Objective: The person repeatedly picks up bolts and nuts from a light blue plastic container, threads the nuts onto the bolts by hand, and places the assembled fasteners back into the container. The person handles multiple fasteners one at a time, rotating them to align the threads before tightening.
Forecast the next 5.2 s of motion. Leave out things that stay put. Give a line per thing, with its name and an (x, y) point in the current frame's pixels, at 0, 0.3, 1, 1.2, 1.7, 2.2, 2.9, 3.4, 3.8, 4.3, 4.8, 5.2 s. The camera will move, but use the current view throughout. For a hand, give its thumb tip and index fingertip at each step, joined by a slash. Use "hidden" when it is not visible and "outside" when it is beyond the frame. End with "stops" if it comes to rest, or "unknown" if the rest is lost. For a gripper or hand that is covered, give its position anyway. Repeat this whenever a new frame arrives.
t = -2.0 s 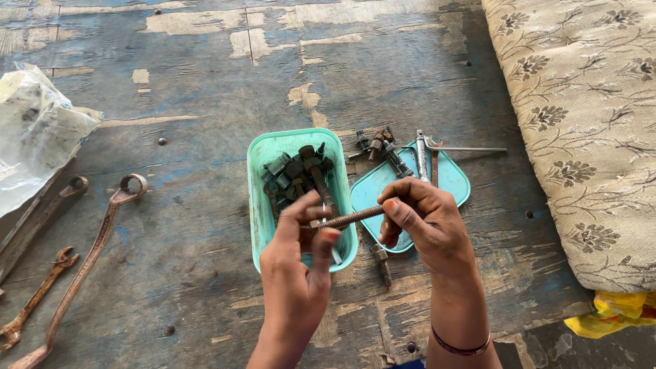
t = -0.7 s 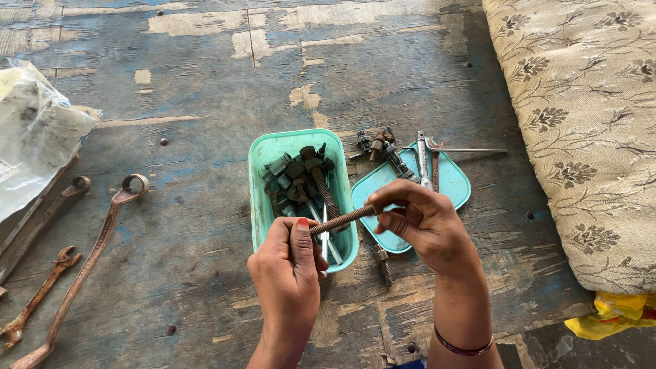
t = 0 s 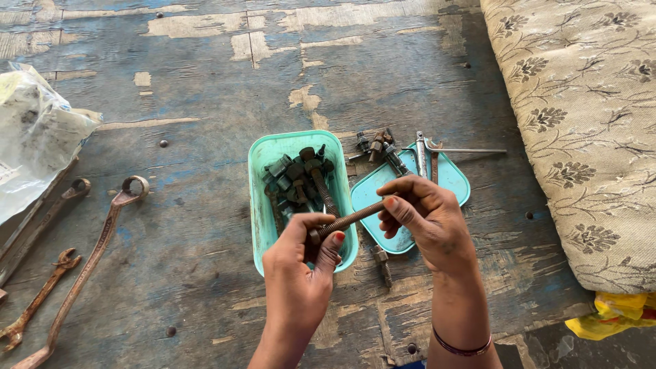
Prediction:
long rusty bolt: (350, 219) (345, 221) (343, 224) (343, 233) (327, 215) (339, 221) (340, 222) (350, 227) (340, 222) (340, 224) (346, 227) (350, 224)
rusty hex nut: (390, 202) (383, 204) (383, 209) (390, 203) (387, 194) (380, 205) (382, 209) (393, 217) (382, 208) (381, 214) (386, 212) (391, 212)
left hand: (341, 229)/(331, 222) (332, 228)/(327, 235) (323, 224)/(321, 240) (314, 225)/(320, 248) (308, 223)/(312, 216) (317, 224)/(324, 222) (319, 226)/(326, 225) (330, 229)/(335, 230) (320, 228)/(325, 225) (316, 224)/(327, 231) (316, 230)/(325, 264) (329, 226)/(329, 246)
right hand: (394, 200)/(380, 193) (384, 215)/(381, 200) (381, 208)/(363, 198) (386, 207)/(383, 195) (396, 197)/(384, 184) (390, 204)/(375, 198) (386, 217)/(378, 197) (403, 194)/(391, 223) (383, 219)/(375, 195) (380, 226)/(375, 207) (387, 222)/(379, 201) (401, 205)/(387, 223)

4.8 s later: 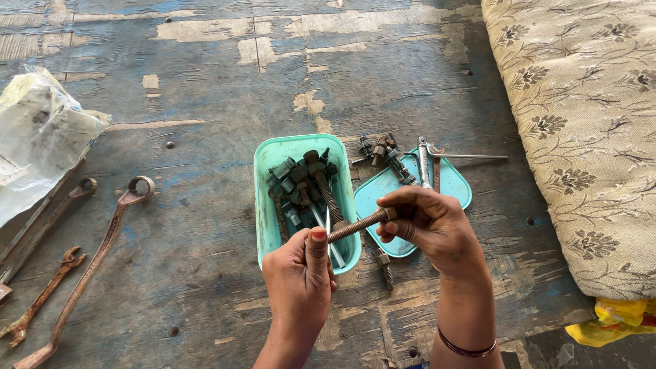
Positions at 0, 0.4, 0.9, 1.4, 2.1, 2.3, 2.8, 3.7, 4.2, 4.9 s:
rusty hex nut: (390, 214) (395, 214) (390, 209) (384, 204) (377, 213) (389, 217) (381, 207) stops
left hand: (321, 230)/(328, 265) (333, 227)/(333, 247) (327, 225)/(329, 243) (328, 223)/(329, 238) (322, 226)/(324, 226) (332, 235)/(335, 229) (326, 230)/(328, 226) stops
right hand: (390, 224)/(383, 203) (404, 207)/(390, 225) (392, 221)/(383, 200) (389, 222)/(382, 196) (380, 218)/(371, 207) (399, 203)/(384, 224) (388, 215)/(379, 203) (392, 232)/(381, 195) (395, 218)/(382, 187) (385, 222)/(378, 202)

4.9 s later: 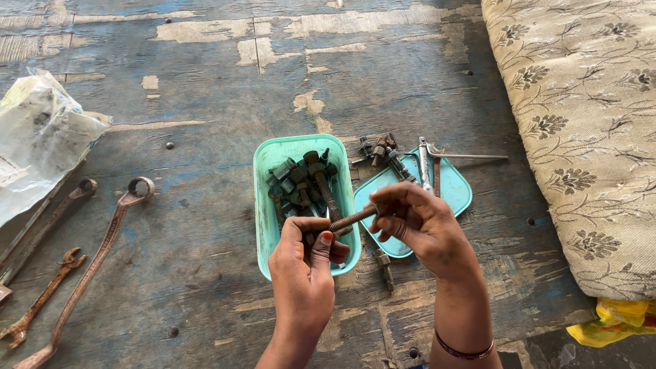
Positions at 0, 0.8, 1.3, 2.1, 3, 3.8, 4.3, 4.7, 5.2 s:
right hand: (385, 223)/(378, 202) (392, 211)/(376, 224) (385, 224)/(374, 200) (385, 210)/(374, 213) (379, 216)/(373, 205) (373, 236)/(370, 203) (377, 235)/(373, 199) (377, 216)/(367, 211) (369, 236)/(365, 220)

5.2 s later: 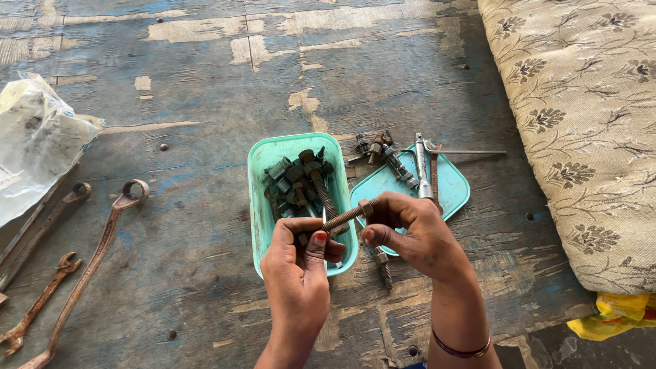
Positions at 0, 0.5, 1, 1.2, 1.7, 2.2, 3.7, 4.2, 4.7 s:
right hand: (365, 235)/(360, 219) (375, 215)/(363, 211) (373, 222)/(366, 215) (377, 227)/(365, 216) (369, 221)/(365, 204) (371, 210)/(361, 210) (374, 214)/(367, 217) (371, 219)/(367, 214) (372, 225)/(365, 215)

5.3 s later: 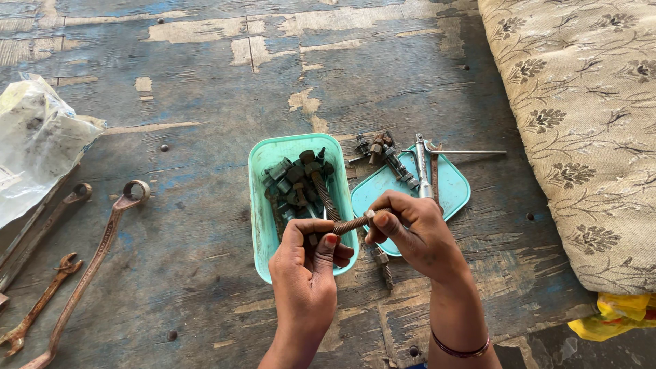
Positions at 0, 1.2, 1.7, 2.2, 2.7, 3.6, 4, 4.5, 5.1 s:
left hand: (332, 232)/(333, 229) (333, 233)/(333, 228) (338, 229)/(328, 211) (330, 233)/(328, 217) stops
right hand: (371, 216)/(364, 215) (371, 238)/(367, 207) (379, 214)/(371, 208) (382, 212)/(376, 223) (379, 216)/(368, 212) (379, 217)/(367, 208) (369, 230)/(366, 207) (375, 238)/(372, 205) (366, 234)/(365, 207)

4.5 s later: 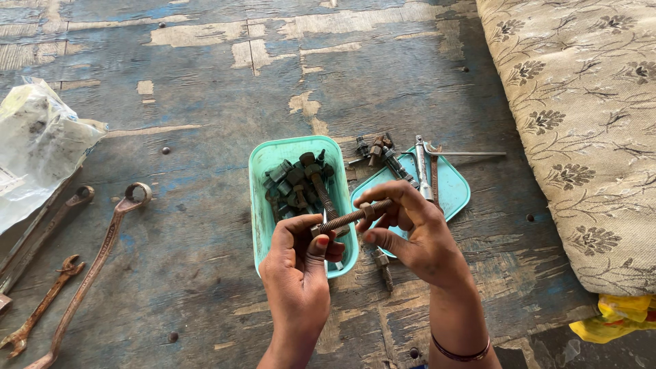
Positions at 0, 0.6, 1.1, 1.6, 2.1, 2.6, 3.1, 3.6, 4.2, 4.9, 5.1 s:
rusty hex nut: (367, 211) (369, 217) (366, 211) (369, 220) (366, 214) (367, 220) (369, 223) (365, 222) (367, 219) (368, 225) (366, 220)
right hand: (372, 239)/(370, 207) (364, 236)/(363, 209) (368, 229)/(370, 202) (386, 230)/(374, 214) (371, 225)/(369, 206) (374, 231)/(376, 206) (378, 232)/(374, 208) (367, 229)/(369, 220) (372, 243)/(364, 207) (369, 237)/(361, 223) (371, 246)/(362, 206)

